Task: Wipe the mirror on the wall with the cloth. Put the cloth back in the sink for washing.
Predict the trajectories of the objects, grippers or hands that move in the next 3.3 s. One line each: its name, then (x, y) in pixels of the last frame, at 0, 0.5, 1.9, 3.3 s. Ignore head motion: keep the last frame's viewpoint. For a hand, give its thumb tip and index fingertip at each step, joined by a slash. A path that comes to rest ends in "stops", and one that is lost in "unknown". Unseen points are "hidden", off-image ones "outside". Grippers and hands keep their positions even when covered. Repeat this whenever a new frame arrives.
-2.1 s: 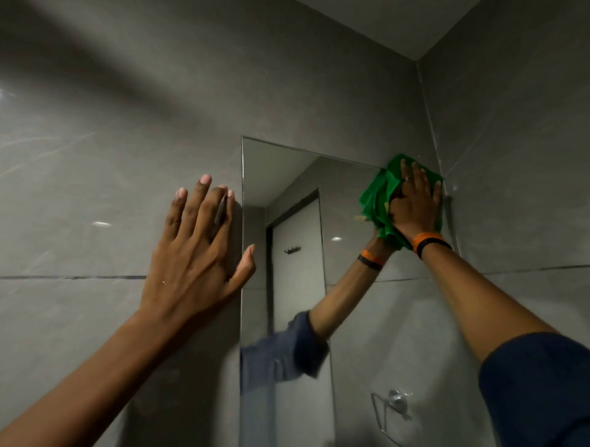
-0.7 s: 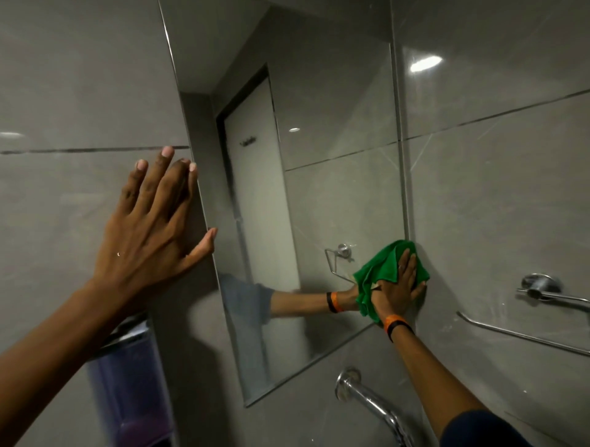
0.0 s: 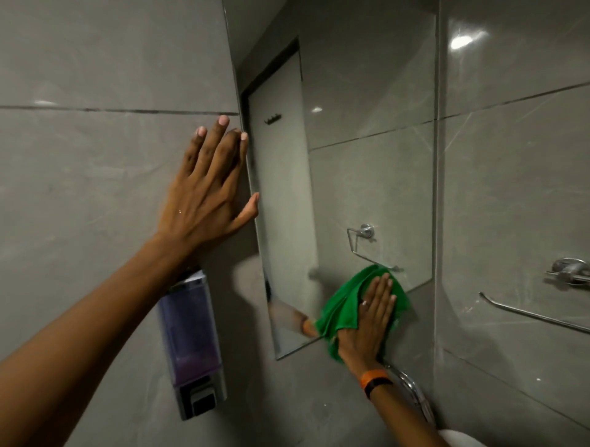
green cloth: (363, 311) (306, 321) (258, 9) outside
left hand: (259, 189)/(239, 129) (254, 185)/(237, 130) (128, 80)/(93, 12) outside
right hand: (346, 307)/(379, 283) (287, 301)/(323, 276) outside outside

